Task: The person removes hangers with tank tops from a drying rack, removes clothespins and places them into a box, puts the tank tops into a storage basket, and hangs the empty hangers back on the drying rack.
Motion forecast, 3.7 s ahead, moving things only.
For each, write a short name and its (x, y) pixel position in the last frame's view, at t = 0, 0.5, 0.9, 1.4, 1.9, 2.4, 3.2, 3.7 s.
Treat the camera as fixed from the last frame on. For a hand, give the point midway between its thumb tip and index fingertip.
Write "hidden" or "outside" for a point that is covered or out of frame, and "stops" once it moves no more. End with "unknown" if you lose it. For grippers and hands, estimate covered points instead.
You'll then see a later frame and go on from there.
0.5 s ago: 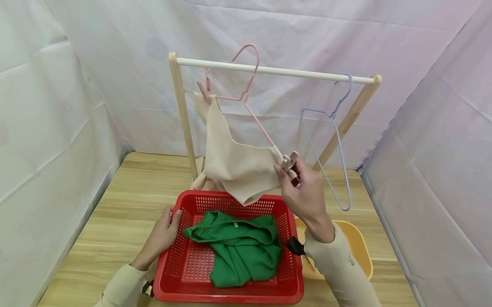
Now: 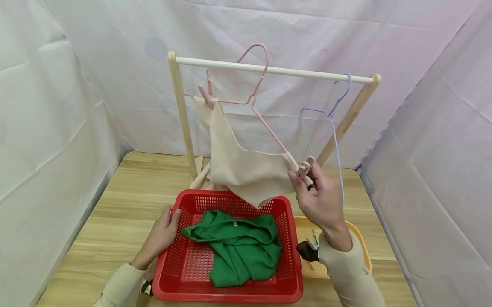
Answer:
pink wire hanger: (249, 112) (271, 115) (281, 121) (285, 126) (289, 129) (290, 129) (295, 129) (302, 130)
cream tank top: (248, 169) (254, 170) (259, 173) (261, 176) (265, 176) (264, 176) (269, 174) (273, 173)
pale beige clothespin: (305, 167) (324, 169) (338, 175) (352, 177) (352, 177) (352, 178) (354, 178) (355, 180)
left hand: (178, 210) (178, 210) (178, 210) (178, 210) (178, 210) (207, 199) (227, 193) (221, 174)
right hand: (293, 177) (307, 178) (319, 184) (333, 191) stops

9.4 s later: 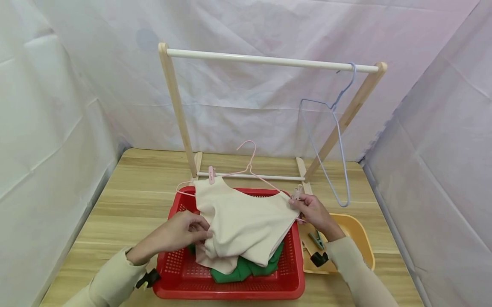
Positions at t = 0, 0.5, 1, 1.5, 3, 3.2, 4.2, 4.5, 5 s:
pink clothespin: (211, 175) (211, 175) (211, 175) (209, 176) (209, 174) (208, 174) (212, 173) (225, 180) (248, 186)
left hand: (209, 237) (201, 198) (199, 172) (207, 169) (209, 171) (209, 171) (213, 170) (226, 174) (247, 180)

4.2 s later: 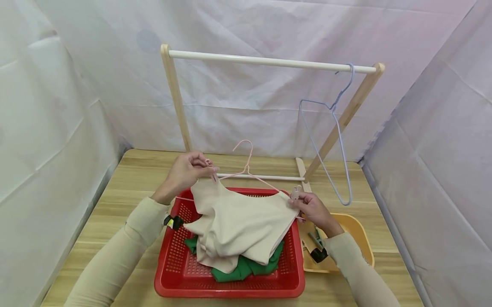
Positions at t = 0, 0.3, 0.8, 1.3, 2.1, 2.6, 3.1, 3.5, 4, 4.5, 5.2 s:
pink wire hanger: (247, 179) (246, 179) (247, 173) (245, 164) (244, 177) stops
cream tank top: (240, 224) (240, 224) (240, 225) (245, 228) (242, 226) (240, 224) (237, 216) (236, 212) (236, 216) stops
pink clothespin: (213, 172) (226, 179) (248, 184) (270, 191) (297, 207) (305, 212) (308, 222) (308, 226) (310, 232) (309, 233) (308, 238)
left hand: (213, 169) (226, 174) (247, 179) (275, 190) (305, 208) (313, 215) (314, 228) (312, 233) (312, 241) (311, 242) (309, 244)

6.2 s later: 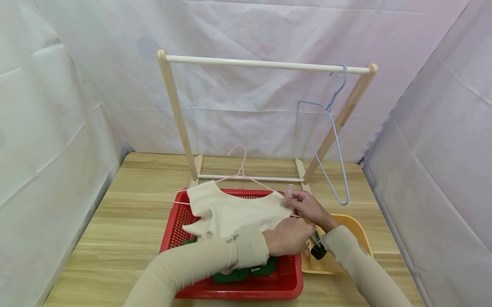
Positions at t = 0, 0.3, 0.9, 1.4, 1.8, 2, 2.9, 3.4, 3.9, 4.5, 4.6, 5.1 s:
cream tank top: (236, 220) (235, 219) (234, 216) (243, 232) (239, 228) (238, 227) stops
left hand: (309, 245) (309, 244) (301, 232) (280, 205) (248, 195) (231, 190) (197, 186) (197, 193) (194, 200) (192, 203) stops

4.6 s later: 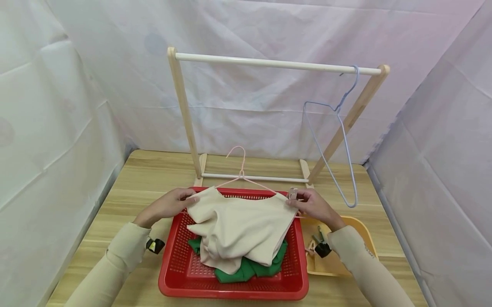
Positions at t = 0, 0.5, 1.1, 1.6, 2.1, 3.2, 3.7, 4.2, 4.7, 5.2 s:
pale beige clothespin: (292, 196) (293, 196) (292, 200) (293, 200) (294, 198) (297, 193) (302, 192) (310, 190) (320, 194) (326, 206)
right hand: (288, 204) (289, 199) (290, 197) (291, 196) (292, 194) (296, 186) (302, 184) (310, 183) (322, 188) (327, 199)

